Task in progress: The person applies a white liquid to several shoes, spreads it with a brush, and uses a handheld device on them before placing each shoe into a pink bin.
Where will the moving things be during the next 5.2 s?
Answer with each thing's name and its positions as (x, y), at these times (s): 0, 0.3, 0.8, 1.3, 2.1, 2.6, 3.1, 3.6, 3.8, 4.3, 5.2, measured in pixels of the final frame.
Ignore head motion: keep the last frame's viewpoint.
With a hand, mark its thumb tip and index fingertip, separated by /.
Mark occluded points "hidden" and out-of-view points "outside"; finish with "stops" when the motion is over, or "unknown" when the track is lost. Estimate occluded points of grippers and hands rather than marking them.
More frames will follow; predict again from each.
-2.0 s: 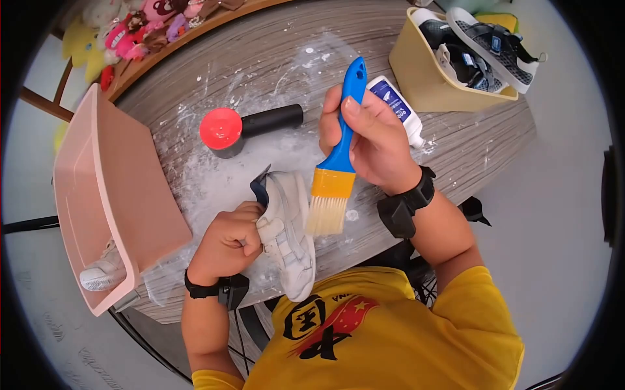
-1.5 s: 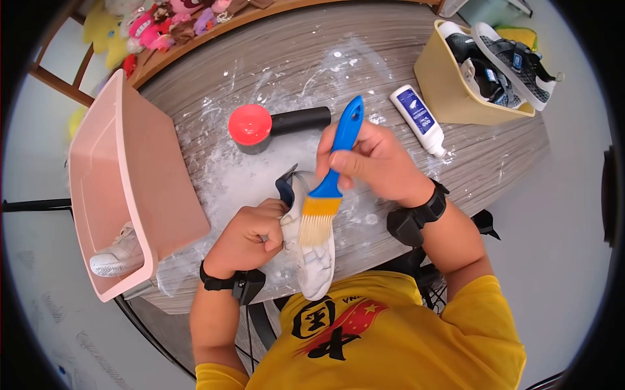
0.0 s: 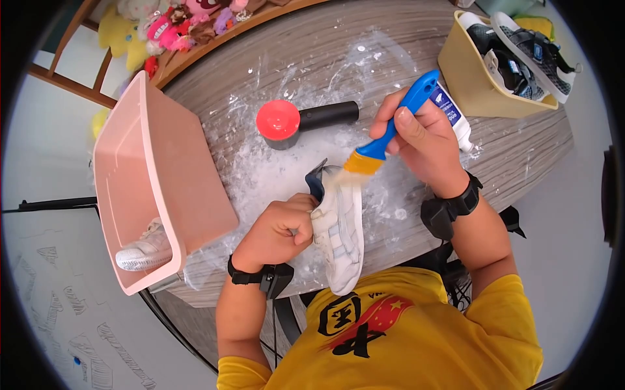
white sneaker with strap: (339, 228) (334, 226) (336, 227) (336, 221) (320, 256) (280, 241) (241, 215) (298, 149) (295, 136) (303, 131) (283, 133)
blue-handled paintbrush: (382, 139) (376, 178) (377, 134) (377, 180) (367, 157) (365, 139) (354, 148) (366, 141) (372, 135) (348, 167) (341, 159)
left hand: (311, 234)/(295, 238) (311, 234)/(295, 239) (308, 234)/(293, 238) (314, 236)/(320, 239) (277, 254)/(268, 233) (247, 203)/(259, 202) (203, 189)/(240, 160) (265, 222)/(248, 151) (258, 229)/(246, 145) (283, 252)/(248, 149) (227, 234)/(225, 144)
right hand: (402, 113)/(380, 116) (377, 153)/(363, 152) (382, 127)/(374, 114) (369, 145)/(358, 134) (390, 108)/(372, 110) (368, 117)/(364, 115) (359, 128)/(359, 131) (370, 117)/(376, 128) (393, 96)/(394, 113) (383, 168)/(383, 142) (364, 195)/(360, 165)

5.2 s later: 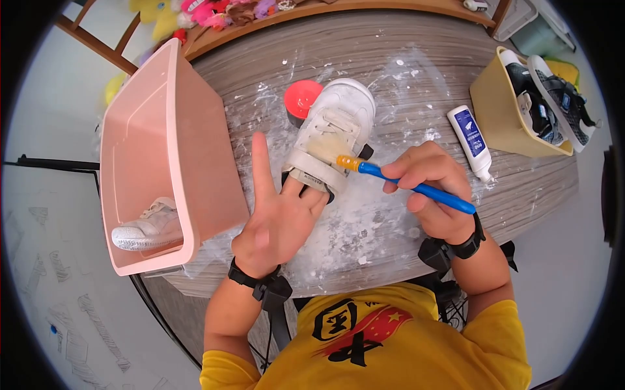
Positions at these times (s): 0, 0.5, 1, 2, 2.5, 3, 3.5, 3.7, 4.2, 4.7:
white sneaker with strap: (330, 135) (328, 135) (315, 135) (335, 138) (339, 143) (280, 217) (319, 258) (335, 260) stops
blue-handled paintbrush: (386, 174) (428, 203) (411, 145) (419, 189) (399, 195) (400, 184) (395, 179) (435, 208) (383, 194) (387, 171)
left hand: (260, 234)/(259, 133) (252, 223)/(255, 129) (247, 221)/(260, 129) (241, 205)/(268, 136) (242, 200)/(284, 140) (272, 197)/(284, 174) (292, 241)/(302, 213) (304, 246)/(318, 219) (299, 245)/(314, 221) (300, 244)/(316, 216)
right hand: (404, 212)/(402, 182) (435, 199)/(432, 191) (437, 170)/(429, 158) (456, 169)/(448, 166) (394, 177)/(397, 178) (403, 158)/(403, 158) (408, 154)/(408, 154) (442, 138)/(427, 157) (407, 144)/(391, 154) (403, 152)/(395, 153)

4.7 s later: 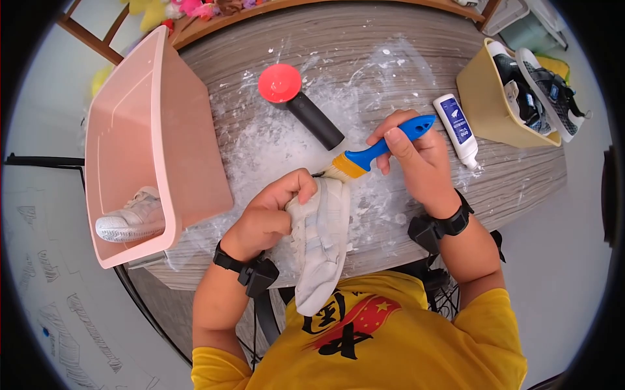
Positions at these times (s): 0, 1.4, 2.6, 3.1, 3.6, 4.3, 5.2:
white sneaker with strap: (320, 241) (267, 124) (294, 107) (327, 194) (330, 237) (330, 225) (319, 220)
blue-handled paintbrush: (373, 153) (372, 141) (377, 149) (367, 154) (364, 154) (391, 179) (399, 214)
left hand: (285, 229)/(301, 200) (235, 191)/(225, 149) (251, 195)/(252, 121) (262, 210)/(281, 194) (310, 243)/(302, 247) (319, 254)/(309, 250) (309, 251)/(302, 252)
right hand: (389, 134)/(380, 135) (413, 104)/(402, 126) (401, 148)/(409, 141) (372, 149)/(374, 141) (392, 148)/(381, 138) (424, 138)/(395, 141) (377, 204)/(341, 190)

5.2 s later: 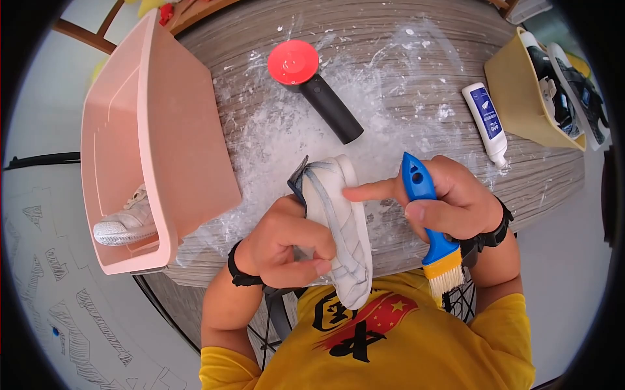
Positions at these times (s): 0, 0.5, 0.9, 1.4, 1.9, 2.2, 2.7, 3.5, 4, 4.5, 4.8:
white sneaker with strap: (339, 226) (337, 229) (340, 233) (346, 241) (293, 240) (303, 110) (333, 109) (306, 110) (308, 114) (300, 117) (282, 121)
blue-handled paintbrush: (433, 226) (433, 225) (421, 215) (417, 113) (390, 144) (386, 142) (407, 119) (433, 140) (389, 125) (398, 148) (386, 174)
left hand: (327, 262)/(318, 263) (320, 267)/(315, 267) (324, 271)/(320, 269) (330, 273)/(322, 273) (231, 185)/(254, 203) (232, 184)/(249, 134) (233, 198)/(270, 144) (233, 177)/(248, 156) (235, 166)/(257, 153) (239, 163)/(248, 153) (235, 176)/(249, 136)
right hand: (408, 213)/(366, 194) (414, 213)/(427, 217) (418, 172)/(410, 179) (460, 106)/(434, 97) (412, 117)/(399, 121) (417, 109)/(401, 112) (472, 100)/(451, 96) (490, 114)/(474, 112) (450, 112)/(426, 109) (446, 119)/(434, 121) (417, 148)/(408, 155)

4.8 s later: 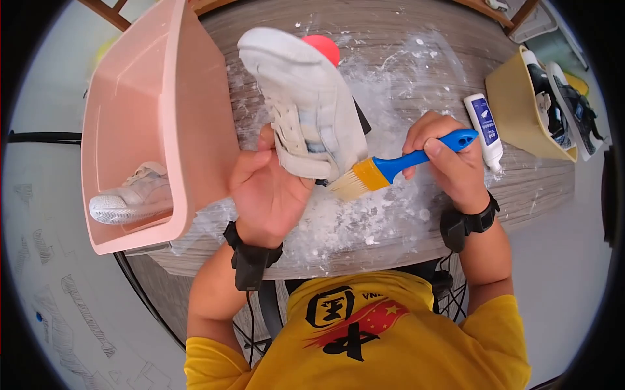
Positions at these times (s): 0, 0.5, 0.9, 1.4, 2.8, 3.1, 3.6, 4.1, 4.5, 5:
white sneaker with strap: (307, 107) (335, 249) (354, 242) (345, 181) (350, 109) (347, 106) (352, 103) (355, 104) (350, 103) (335, 104)
blue-handled paintbrush: (399, 165) (408, 140) (408, 148) (447, 149) (461, 120) (424, 114) (446, 172) (437, 168) (445, 115) (430, 160)
left hand: (253, 156)/(273, 117) (315, 238)/(293, 210) (321, 240)/(310, 241) (318, 193)/(323, 181) (255, 183)/(306, 101) (257, 174)/(305, 101) (247, 174)/(302, 97) (249, 173)/(302, 100) (244, 174)/(300, 99) (248, 159)/(278, 113)
right hand: (428, 143)/(420, 149) (449, 106)/(429, 109) (458, 153)/(435, 138) (512, 139)/(484, 121) (526, 165)/(513, 133) (462, 163)/(463, 136) (487, 149)/(471, 146) (485, 150)/(471, 143) (497, 127)/(487, 125) (473, 145)/(469, 148)

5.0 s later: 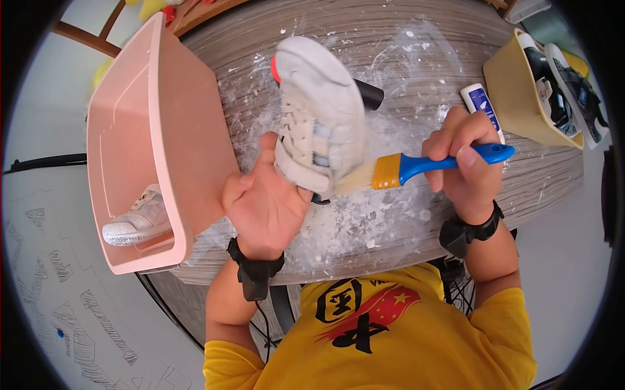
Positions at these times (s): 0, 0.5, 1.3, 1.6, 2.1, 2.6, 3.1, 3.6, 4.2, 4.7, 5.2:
white sneaker with strap: (318, 117) (272, 220) (324, 238) (325, 231) (336, 227) (355, 231) (361, 232) (357, 228) (355, 227) (355, 224) hidden
blue-handled paintbrush: (420, 166) (402, 151) (409, 73) stops
white bottle with blue label: (480, 108) (480, 108) (480, 108) (486, 109) (475, 117) (435, 125) (428, 140) (411, 127) (416, 128) (413, 131) (418, 136)
left hand: (240, 180)/(263, 132) (244, 177)/(279, 168) (303, 208)/(302, 195) (296, 220)/(293, 190) (300, 228)/(295, 212) (324, 238)/(328, 235) (336, 245)/(338, 244) (329, 240)/(331, 239) (328, 240)/(328, 241) (323, 241)/(326, 240) unknown
right hand: (462, 151)/(459, 153) (428, 130)/(416, 117) (481, 79)/(483, 68) (473, 117)/(479, 88) (479, 101)/(462, 82) (434, 131)/(427, 93) (397, 166)/(392, 124) (410, 125)/(399, 101) (402, 162)/(403, 110) (397, 162)/(405, 117) (391, 172)/(404, 124)

